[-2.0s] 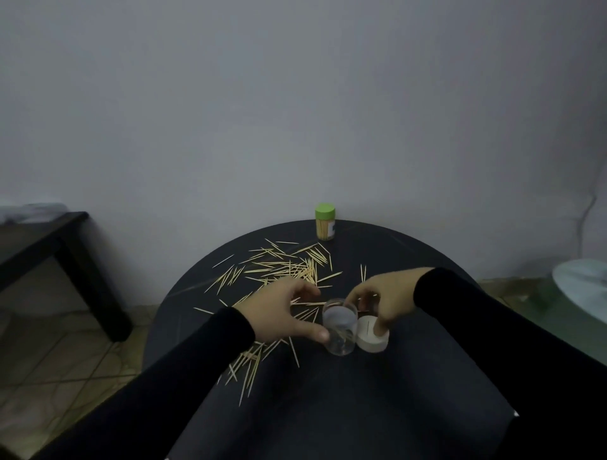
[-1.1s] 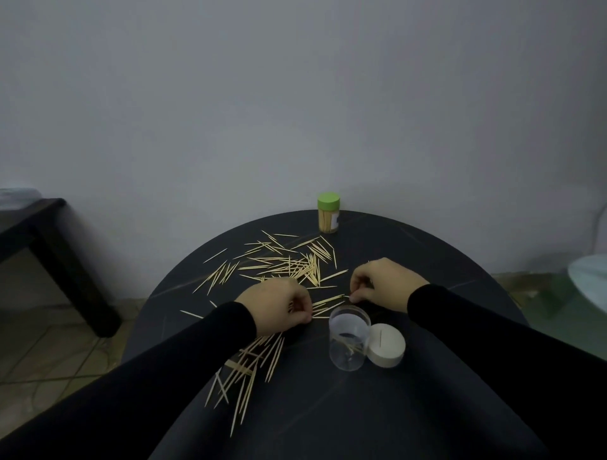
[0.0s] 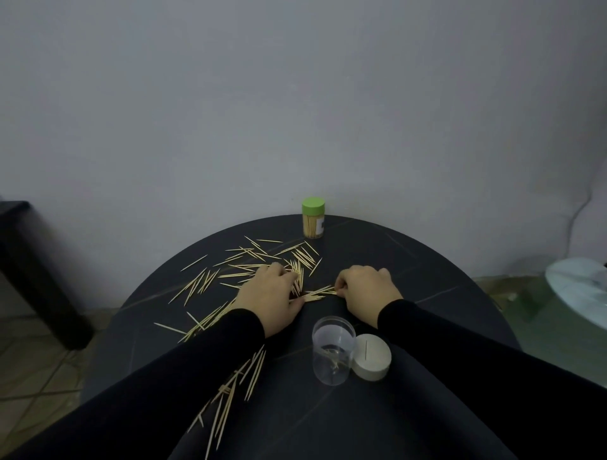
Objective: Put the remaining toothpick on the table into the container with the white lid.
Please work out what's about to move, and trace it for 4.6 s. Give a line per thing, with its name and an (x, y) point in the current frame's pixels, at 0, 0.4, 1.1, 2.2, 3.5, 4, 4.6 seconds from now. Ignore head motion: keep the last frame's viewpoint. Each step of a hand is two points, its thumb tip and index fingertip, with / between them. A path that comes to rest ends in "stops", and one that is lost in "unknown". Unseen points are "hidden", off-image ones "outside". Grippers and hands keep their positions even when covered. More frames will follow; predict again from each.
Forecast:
small bunch of toothpicks: hidden hidden (307, 300) (305, 275) hidden hidden hidden
small bunch of toothpicks: (325, 290) (323, 293) (326, 298) (339, 268) hidden hidden hidden
left hand: (306, 292)/(301, 271) (308, 293)/(307, 290) (306, 293)/(303, 289) (299, 277)/(300, 280) (313, 300)/(323, 296) (309, 301)/(311, 291) (301, 315)/(297, 301)
right hand: (339, 288)/(334, 285) (334, 289)/(330, 283) (337, 292)/(333, 287) (348, 278)/(344, 280) (336, 294)/(336, 299) (356, 295)/(361, 272) (357, 300)/(364, 287)

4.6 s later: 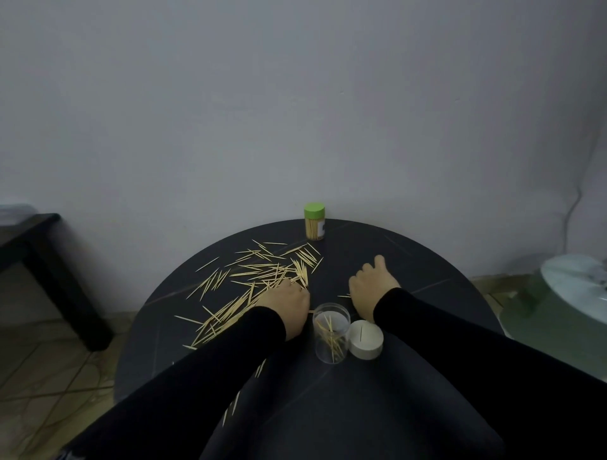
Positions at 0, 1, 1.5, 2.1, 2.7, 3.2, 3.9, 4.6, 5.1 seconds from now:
clear plastic container: (331, 334) (331, 334) (312, 337) (319, 327) (307, 324) stops
wooden toothpick: (311, 311) (314, 286) hidden hidden hidden hidden hidden hidden hidden
few wooden toothpicks: (347, 296) (336, 281) (330, 291) (319, 298) hidden hidden hidden hidden hidden
left hand: (305, 307)/(302, 296) (317, 286)/(316, 283) (332, 323)/(324, 296) (334, 335)/(325, 295) (269, 314)/(276, 297) (165, 385)/(189, 378) (223, 348)/(225, 329) (221, 370)/(217, 366) (241, 324)/(235, 307)
right hand: (356, 292)/(362, 282) (330, 271)/(323, 281) (328, 280)/(313, 282) (316, 277)/(304, 278) (287, 302)/(274, 292) (239, 378)/(192, 384) (263, 350)/(263, 344) (264, 350)/(266, 344) (265, 318)/(257, 301)

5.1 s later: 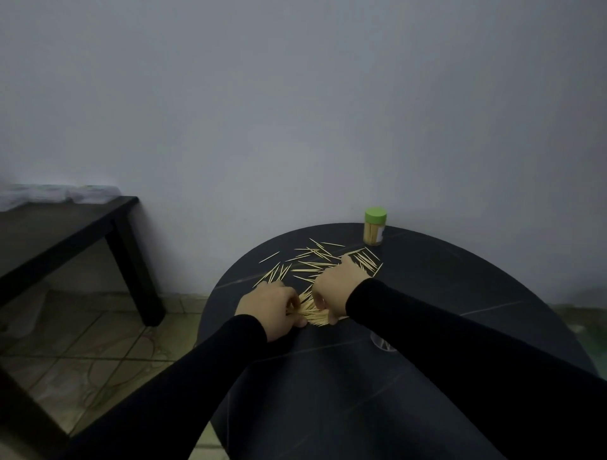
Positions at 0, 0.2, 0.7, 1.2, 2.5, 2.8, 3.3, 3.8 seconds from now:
clear plastic container: (383, 339) (383, 339) (383, 339) (383, 339) (383, 339) (383, 339) (383, 339) (398, 327)
small bunch of toothpicks: hidden hidden hidden (339, 276) (390, 276) (388, 297) (390, 323) hidden
small bunch of toothpicks: hidden hidden hidden (352, 253) (404, 267) (397, 290) (393, 320) hidden
left hand: (308, 318)/(301, 301) (314, 306)/(305, 298) (323, 291)/(316, 291) (333, 283)/(326, 282) (396, 280)/(394, 280) (396, 294)/(398, 295) (398, 309)/(392, 288) (399, 334)/(389, 302)
right hand: (331, 316)/(321, 298) (337, 306)/(333, 288) (349, 272)/(350, 271) (364, 273)/(367, 261) (395, 265)/(392, 263) (390, 286)/(387, 284) (389, 296)/(384, 291) (382, 289)/(366, 272)

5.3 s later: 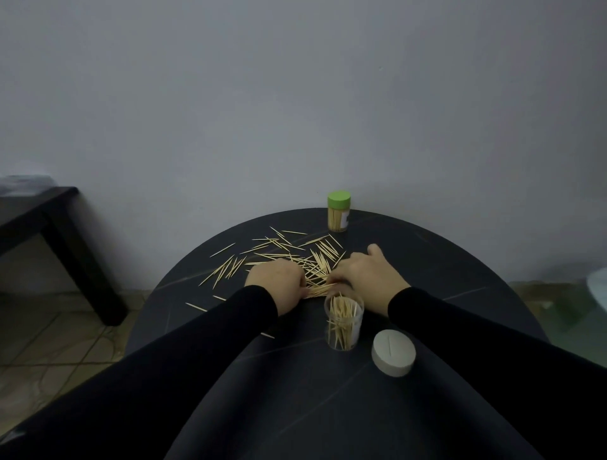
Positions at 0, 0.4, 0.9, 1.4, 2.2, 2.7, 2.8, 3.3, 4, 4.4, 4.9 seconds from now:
small bunch of toothpicks: hidden (306, 276) (303, 269) (315, 240) (337, 305) hidden hidden hidden hidden hidden hidden
small bunch of toothpicks: hidden hidden (335, 286) (334, 255) (345, 304) hidden hidden hidden hidden hidden hidden
small bunch of toothpicks: hidden hidden hidden hidden hidden hidden hidden (318, 283) (310, 237) (327, 267) (337, 310)
few wooden toothpicks: hidden hidden hidden hidden hidden hidden hidden hidden (347, 256) (357, 260) (349, 280)
left hand: (309, 284)/(302, 283) (297, 273)/(291, 277) (299, 270)/(294, 273) (316, 252)/(312, 257) (341, 300)/(340, 289) (314, 292)/(315, 283) (321, 296)/(318, 288) (321, 282)/(316, 282) (307, 243)/(304, 247) (335, 268)/(333, 271) (341, 300)/(335, 276)
right hand: (326, 280)/(320, 274) (330, 269)/(327, 263) (336, 284)/(339, 283) (337, 259)/(339, 259) (339, 284)/(333, 280) (339, 290)/(327, 278) (338, 292)/(324, 285) (339, 291)/(335, 284) (345, 265)/(344, 262) (346, 274)/(344, 270) (339, 288)/(337, 283)

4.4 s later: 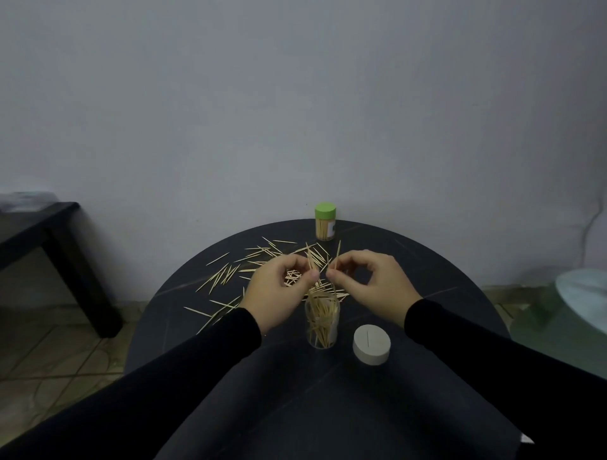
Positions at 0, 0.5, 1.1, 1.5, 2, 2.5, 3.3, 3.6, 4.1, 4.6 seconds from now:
small bunch of toothpicks: (311, 269) (320, 306) hidden hidden hidden hidden hidden hidden hidden hidden
few wooden toothpicks: (337, 263) (330, 280) hidden hidden hidden hidden hidden hidden hidden hidden
small bunch of toothpicks: hidden hidden hidden hidden hidden (297, 295) (296, 281) (306, 254) (328, 261) (322, 274)
small bunch of toothpicks: hidden hidden hidden hidden hidden (312, 290) (317, 277) (317, 261) (338, 257) (340, 265)
left hand: (318, 270)/(316, 273) (323, 297)/(318, 277) (328, 329)/(327, 299) (327, 327)/(327, 294) (290, 307)/(295, 288) (291, 289)/(287, 289) (287, 280)/(284, 277) (297, 262)/(296, 265) (327, 269)/(327, 270) (324, 288)/(325, 287)
right hand: (328, 275)/(326, 271) (322, 288)/(320, 284) (314, 312)/(302, 291) (316, 317)/(305, 302) (331, 300)/(319, 280) (320, 294)/(314, 283) (324, 276)/(323, 271) (321, 267)/(321, 265) (334, 262)/(326, 258) (334, 275)/(328, 271)

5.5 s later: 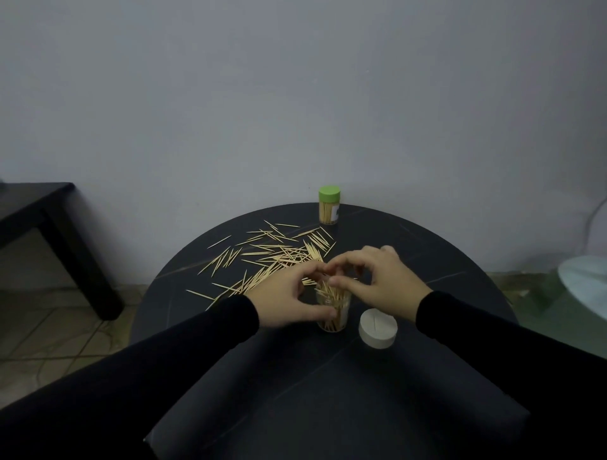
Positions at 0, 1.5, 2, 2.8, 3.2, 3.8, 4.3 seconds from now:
small bunch of toothpicks: hidden (310, 282) (303, 244) (331, 293) hidden hidden hidden
few wooden toothpicks: hidden (347, 279) (345, 247) (337, 293) hidden hidden hidden
left hand: (336, 310)/(341, 272) (302, 275)/(304, 270) (293, 245)/(295, 246) (324, 282)/(334, 275) (323, 295)/(325, 285) (336, 289)/(342, 289) (286, 308)/(293, 291)
right hand: (327, 278)/(319, 264) (349, 270)/(347, 271) (347, 250)/(345, 249) (339, 287)/(335, 274) (334, 310)/(326, 278) (333, 307)/(327, 277) (343, 286)/(338, 276)

